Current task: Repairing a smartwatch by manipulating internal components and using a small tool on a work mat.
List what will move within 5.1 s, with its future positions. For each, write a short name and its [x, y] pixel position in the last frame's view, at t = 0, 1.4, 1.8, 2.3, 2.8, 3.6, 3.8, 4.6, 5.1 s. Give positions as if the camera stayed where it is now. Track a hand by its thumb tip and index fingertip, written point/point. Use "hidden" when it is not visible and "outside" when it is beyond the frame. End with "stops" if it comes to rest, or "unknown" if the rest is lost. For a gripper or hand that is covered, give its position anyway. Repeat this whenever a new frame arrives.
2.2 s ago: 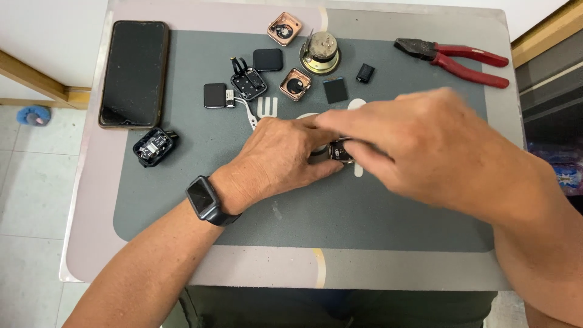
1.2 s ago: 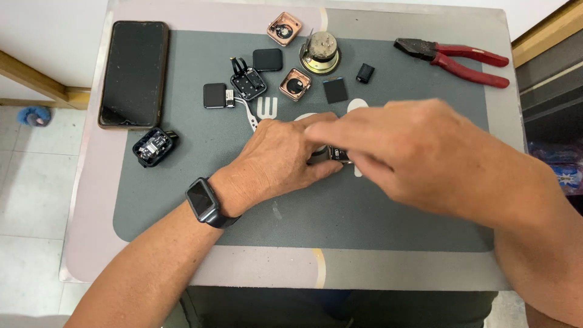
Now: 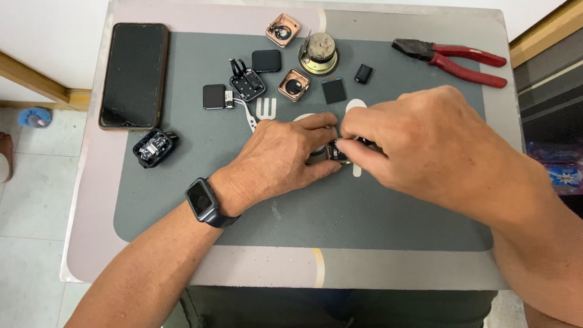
black precision screwdriver: [366, 142] [358, 139] [359, 140] [360, 141] [346, 142] [370, 160] [355, 137] [341, 139] [379, 208]
left hand: [337, 162]/[331, 142] [335, 164]/[327, 144] [333, 164]/[309, 155] [336, 164]/[326, 142] [334, 161]/[336, 137] [333, 164]/[311, 154] [334, 164]/[331, 139] [334, 164]/[326, 142] [334, 163]/[333, 143]
right hand: [345, 134]/[372, 144] [350, 124]/[324, 117] [355, 145]/[302, 127] [347, 131]/[319, 124] [338, 149]/[310, 106] [359, 149]/[300, 122] [354, 133]/[313, 115] [346, 146]/[308, 114] [377, 152]/[328, 141]

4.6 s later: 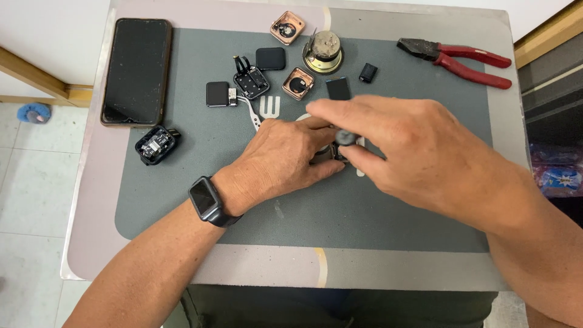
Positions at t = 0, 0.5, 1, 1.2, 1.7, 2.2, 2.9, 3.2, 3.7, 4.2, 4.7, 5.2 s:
open smartwatch body: [340, 151] [343, 153] [347, 149] [346, 154] [349, 155] [349, 148] [317, 134] [311, 137] [308, 140] [311, 144] [313, 156] [313, 156]
black precision screwdriver: [346, 138] [383, 208] [416, 192] [428, 196] [428, 131] [383, 110] [469, 116] [415, 107] [394, 133] [388, 131] [406, 68] [412, 69]
left hand: [337, 163]/[329, 141] [337, 162]/[336, 143] [338, 164]/[337, 136] [336, 169]/[344, 139] [337, 158]/[351, 140] [334, 145]/[332, 147] [302, 129]/[297, 143] [294, 128]/[283, 141] [311, 155]/[316, 121] [313, 157]/[320, 128] [323, 124]/[317, 102] [353, 71]/[350, 54]
right hand: [350, 146]/[314, 113] [381, 152]/[332, 141] [415, 197]/[421, 186] [421, 194]/[429, 192] [432, 137]/[433, 127] [389, 119]/[386, 104] [461, 109]/[458, 111] [411, 100]/[410, 109] [397, 112]/[393, 108] [391, 111]/[384, 107] [429, 46]/[415, 48] [432, 48]/[419, 42]

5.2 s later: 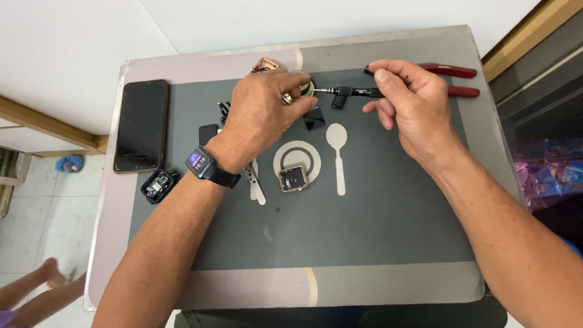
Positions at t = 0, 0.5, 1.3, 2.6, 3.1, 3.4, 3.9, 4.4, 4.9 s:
open smartwatch body: [292, 179] [292, 179] [290, 176] [304, 169] [305, 170] [304, 169] [300, 170] [301, 168] [297, 171]
black precision screwdriver: [366, 92] [388, 87] [396, 125] [319, 149] [319, 150] [317, 151] [314, 162] [313, 154] [301, 155]
left hand: [315, 100]/[310, 87] [294, 76]/[277, 94] [284, 196]/[285, 158] [306, 182]/[301, 156] [305, 182]/[303, 156] [305, 183]/[301, 156] [306, 181]/[301, 157] [304, 184]/[301, 157] [296, 184]/[293, 165]
right hand: [378, 73]/[369, 69] [407, 64]/[405, 50] [386, 129]/[382, 76] [309, 143]/[305, 121] [305, 145]/[302, 127] [302, 147]/[301, 127] [293, 152]/[301, 148] [309, 140]/[296, 139] [290, 144]/[315, 153]

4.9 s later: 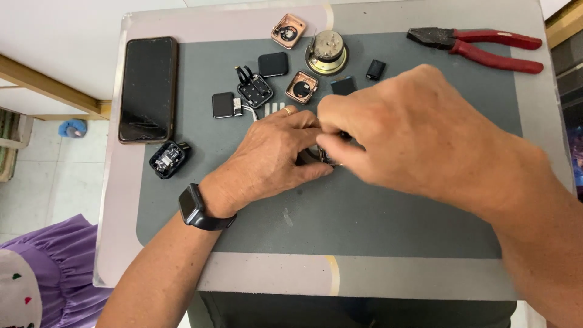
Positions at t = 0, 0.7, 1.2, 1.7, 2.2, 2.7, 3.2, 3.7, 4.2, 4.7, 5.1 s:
left hand: [329, 168]/[326, 147] [334, 164]/[319, 155] [337, 163]/[312, 145] [331, 167]/[330, 145] [335, 166]/[315, 157] [335, 163]/[310, 144] [331, 163]/[321, 153] [334, 165]/[317, 157] [334, 163]/[313, 145] [331, 167]/[320, 148] [336, 162]/[330, 146]
right hand: [332, 124]/[365, 136] [335, 126]/[358, 148] [349, 149]/[317, 158] [347, 138]/[322, 139] [322, 127]/[328, 133] [347, 143]/[315, 145] [330, 126]/[316, 125] [324, 133]/[311, 128] [353, 150]/[298, 156] [338, 138]/[323, 147] [353, 144]/[331, 166]

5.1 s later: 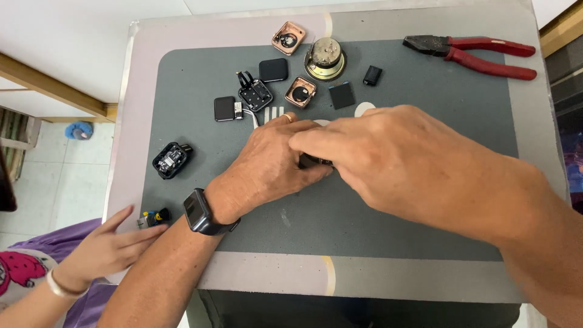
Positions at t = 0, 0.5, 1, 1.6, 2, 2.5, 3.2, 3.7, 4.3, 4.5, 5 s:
open smartwatch body: [323, 159] [327, 155] [329, 155] [332, 154] [330, 155] [331, 154] [331, 153] [332, 153] [334, 153] [330, 155] [335, 152]
left hand: [333, 163]/[328, 148] [326, 164]/[314, 153] [324, 162]/[311, 153] [329, 166]/[332, 136] [328, 163]/[331, 138] [328, 162]/[314, 144] [327, 163]/[344, 135] [326, 163]/[317, 156] [328, 165]/[328, 150] [329, 163]/[331, 147] [332, 165]/[338, 141]
right hand: [347, 146]/[326, 166] [333, 141]/[334, 141] [333, 137]/[325, 146] [340, 148]/[306, 128] [343, 134]/[337, 128] [350, 146]/[298, 136] [345, 138]/[322, 124] [352, 142]/[315, 133] [359, 145]/[321, 135] [335, 137]/[327, 134] [354, 145]/[339, 144]

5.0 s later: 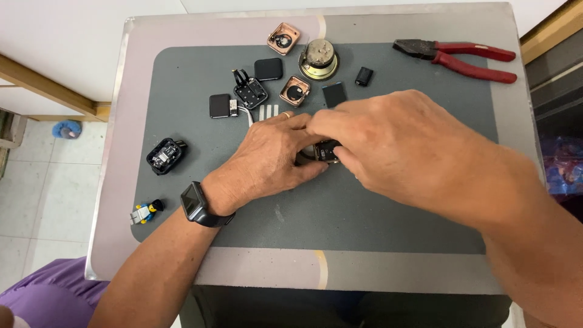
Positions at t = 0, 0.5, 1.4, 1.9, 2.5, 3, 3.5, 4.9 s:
left hand: [324, 163]/[331, 140] [324, 165]/[321, 146] [328, 162]/[319, 151] [323, 169]/[329, 142] [319, 177]/[328, 143] [332, 164]/[324, 148] [325, 160]/[321, 150] [325, 159]/[316, 152]
right hand: [346, 143]/[331, 142] [329, 134]/[359, 147] [331, 133]/[346, 143] [350, 140]/[317, 130] [352, 132]/[330, 141] [340, 133]/[346, 142] [354, 140]/[312, 129] [367, 151]/[335, 150]

